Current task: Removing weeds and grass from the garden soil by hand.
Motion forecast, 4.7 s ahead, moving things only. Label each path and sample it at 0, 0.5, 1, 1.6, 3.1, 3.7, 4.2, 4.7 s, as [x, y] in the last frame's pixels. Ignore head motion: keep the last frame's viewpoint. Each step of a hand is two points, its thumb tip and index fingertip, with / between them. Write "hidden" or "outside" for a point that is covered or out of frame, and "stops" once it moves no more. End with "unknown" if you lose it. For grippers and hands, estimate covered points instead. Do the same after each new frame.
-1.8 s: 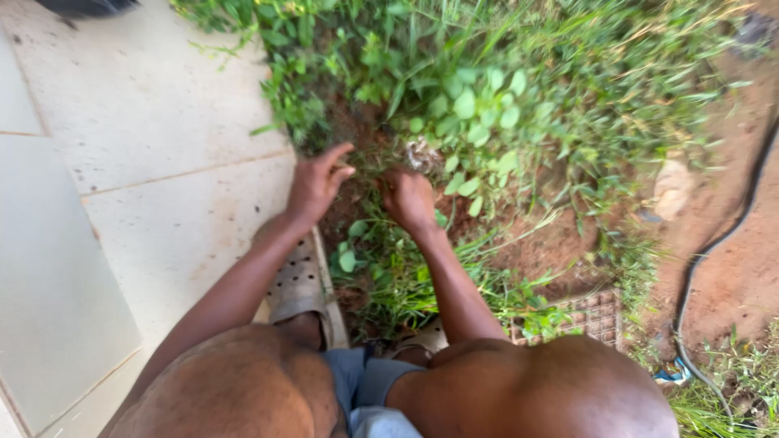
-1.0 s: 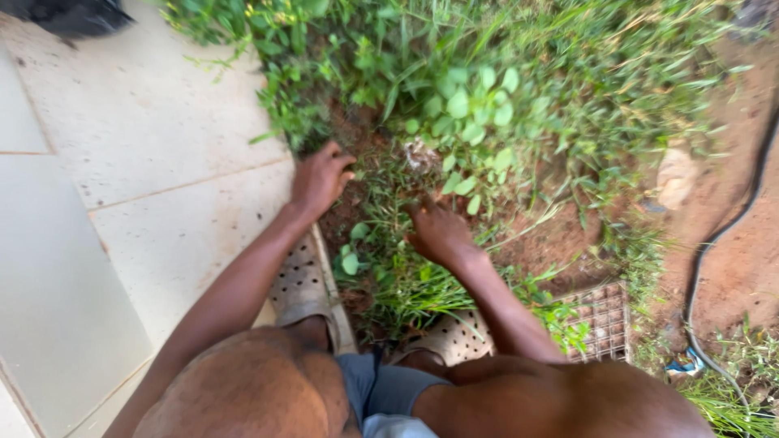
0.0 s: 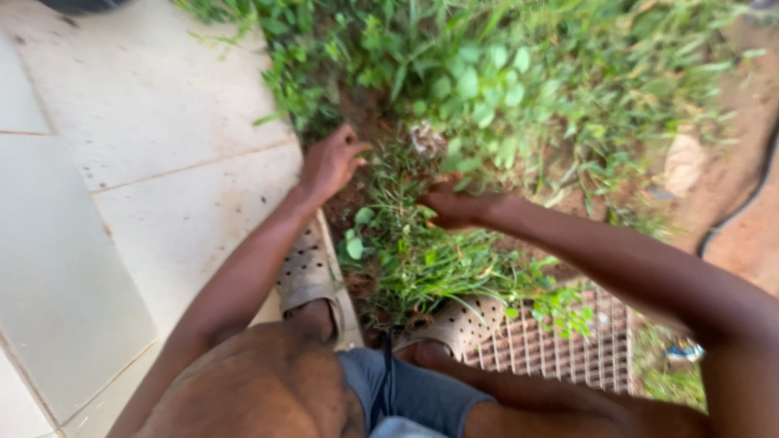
left hand: [363, 163]/[368, 147] [365, 155]/[360, 155] [368, 161]/[361, 158] [369, 161]/[362, 161] [365, 173]/[377, 162] [364, 146]/[364, 148] [359, 153]/[359, 151] outside
right hand: [426, 227]/[414, 207] [425, 191]/[414, 180] [389, 166]/[370, 145] [386, 144]/[374, 148] [421, 202]/[429, 188] [420, 210]/[413, 195] [415, 209]/[412, 193] [400, 223]/[392, 205]

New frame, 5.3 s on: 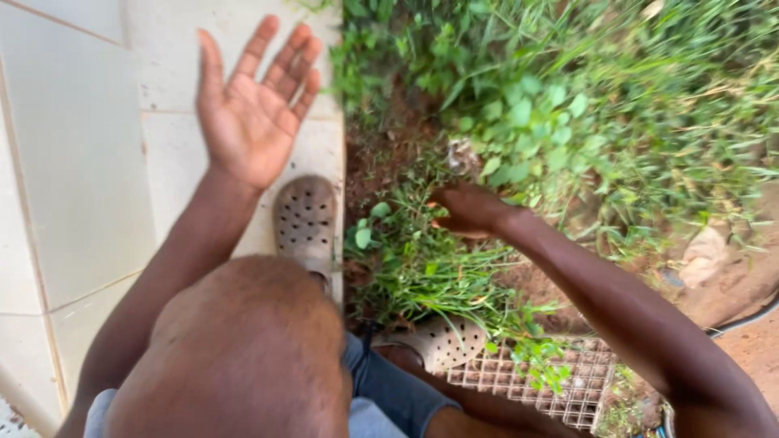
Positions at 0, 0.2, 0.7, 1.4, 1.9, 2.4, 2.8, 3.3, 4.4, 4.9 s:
left hand: [194, 39]/[271, 13] [298, 45]/[358, 43] [428, 136]/[439, 135] [443, 156]/[439, 138] [446, 174]/[445, 157] [448, 182]/[446, 171] [444, 185]/[444, 177] [442, 189]/[443, 181] [441, 201]/[441, 193] [517, 158]/[539, 146]
right hand: [433, 222]/[428, 203] [439, 222]/[435, 204] [457, 204]/[443, 176] [456, 208]/[452, 178] [522, 184]/[516, 160] [505, 162]/[522, 150] [520, 150]/[520, 145] [515, 157]/[514, 135] [540, 193]/[530, 207] [476, 290]/[470, 236]

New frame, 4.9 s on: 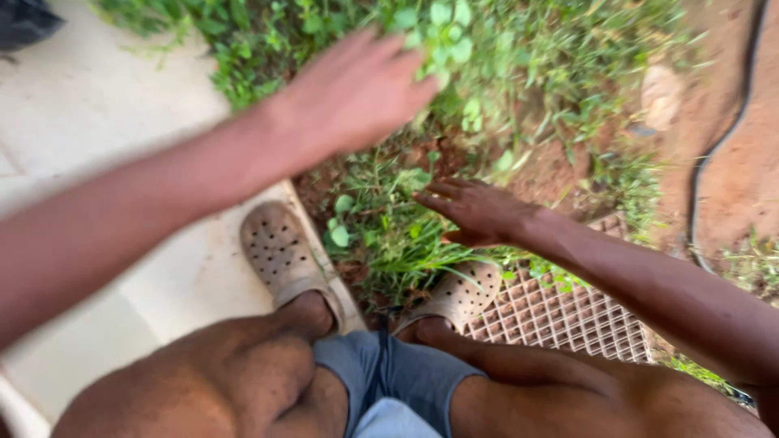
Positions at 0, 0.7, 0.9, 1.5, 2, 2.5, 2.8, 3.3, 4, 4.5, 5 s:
bunch of loose grass and weeds: [402, 231] [422, 224] [431, 237] [503, 229] [479, 232] [483, 233] [540, 201] [558, 234] [546, 209] [607, 165] [547, 193]
left hand: [402, 105]/[417, 84] [503, 59]/[511, 60] [484, 69]/[480, 47] [446, 107]/[441, 98] [528, 123]/[528, 104] [523, 140]/[522, 126] [518, 136]/[519, 121] [516, 137]/[517, 123] [521, 145]/[519, 129] [517, 144]/[515, 119] [534, 144]/[530, 128]
right hand: [442, 240]/[414, 192] [389, 295]/[354, 231] [390, 258]/[360, 233] [503, 194]/[487, 177] [422, 290]/[431, 216] [469, 243]/[443, 213] [569, 170]/[555, 146] [483, 258]/[523, 206] [541, 226]/[548, 209] [583, 198]/[587, 182] [536, 216]/[545, 189]

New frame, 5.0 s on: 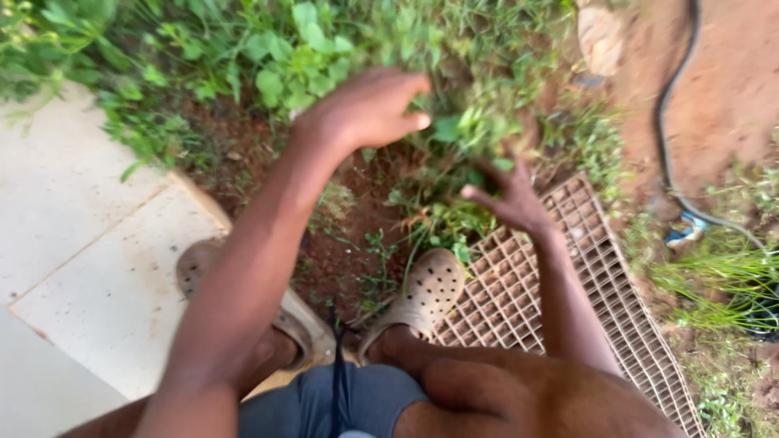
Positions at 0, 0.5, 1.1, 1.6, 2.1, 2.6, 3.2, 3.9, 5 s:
bunch of loose grass and weeds: [469, 164] [364, 228] [297, 266] [297, 266] [297, 266] [297, 266] [297, 266] [264, 268] [175, 258]
broad-leaved weed plant: [298, 56] [298, 56] [298, 56] [298, 56] [298, 56] [298, 56] [298, 56] [298, 56] [252, 140]
left hand: [423, 126]/[419, 106] [260, 196]/[262, 190] [239, 185]/[237, 165] [242, 149]/[228, 120] [253, 148]/[238, 122] [256, 139]/[251, 119] [250, 145]/[246, 131] [264, 131]/[248, 115] [252, 145]/[250, 129]
right hand: [462, 192]/[471, 157] [366, 238]/[346, 220] [310, 247]/[298, 220] [242, 230]/[250, 197] [266, 275]/[257, 257] [125, 342]/[37, 330] [232, 274]/[204, 264] [301, 263]/[265, 229] [249, 151]/[236, 119]

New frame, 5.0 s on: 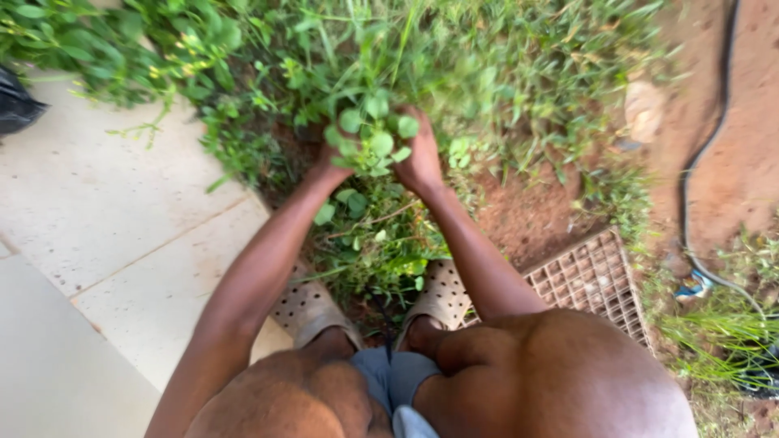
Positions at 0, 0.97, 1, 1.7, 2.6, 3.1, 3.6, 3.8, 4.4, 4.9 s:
bunch of loose grass and weeds: [383, 237] [383, 237] [383, 237] [383, 237] [383, 237] [383, 237] [383, 237] [370, 221] [356, 233] [382, 230]
broad-leaved weed plant: [371, 134] [403, 136] [403, 136] [405, 158] [472, 67] [455, 88] [462, 121] [439, 121] [334, 216] [311, 206]
left hand: [383, 137]/[384, 122] [371, 138]/[370, 138] [371, 138]/[370, 137] [384, 153]/[388, 143] [334, 128]/[332, 115] [337, 140]/[330, 114] [369, 161]/[360, 130] [372, 182]/[370, 170] [329, 175]/[330, 158] [369, 209]/[367, 180]
right hand: [391, 140]/[390, 110] [398, 151]/[400, 151] [398, 151]/[401, 152] [406, 158]/[406, 153] [441, 103]/[441, 87] [433, 108]/[431, 106] [452, 126]/[456, 99] [416, 152]/[418, 132] [374, 238]/[354, 210] [436, 162]/[438, 162]

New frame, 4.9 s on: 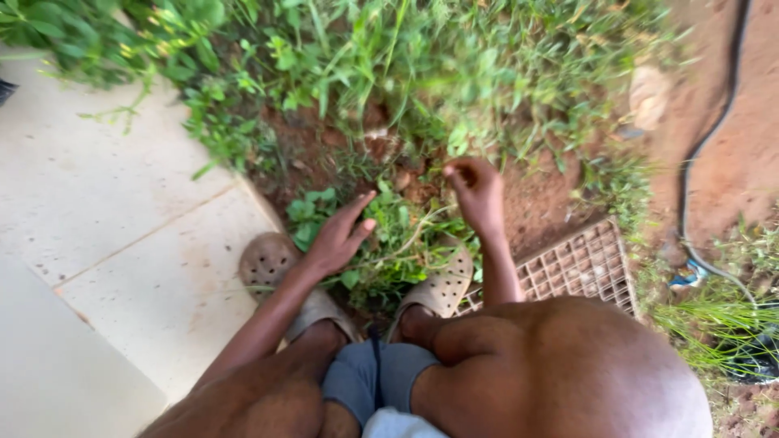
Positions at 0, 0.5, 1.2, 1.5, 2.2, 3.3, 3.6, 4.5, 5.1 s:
small leafy weed sprig: [459, 139] [443, 118] [463, 135] [486, 129] hidden hidden hidden hidden hidden
left hand: [372, 220]/[370, 190] [375, 225]/[373, 193] [373, 219]/[371, 191] [376, 223]/[373, 193] [390, 260]/[357, 182] [373, 265]/[398, 214] [353, 230]/[385, 197] [381, 259]/[391, 202] [376, 255]/[391, 199]
right hand: [440, 173]/[442, 172] [449, 144]/[441, 144] [457, 143]/[455, 159] [461, 139]/[454, 141] [379, 258]/[407, 246] [398, 127]/[397, 142] [411, 134]/[406, 144] [442, 121]/[433, 133] [453, 120]/[441, 132]

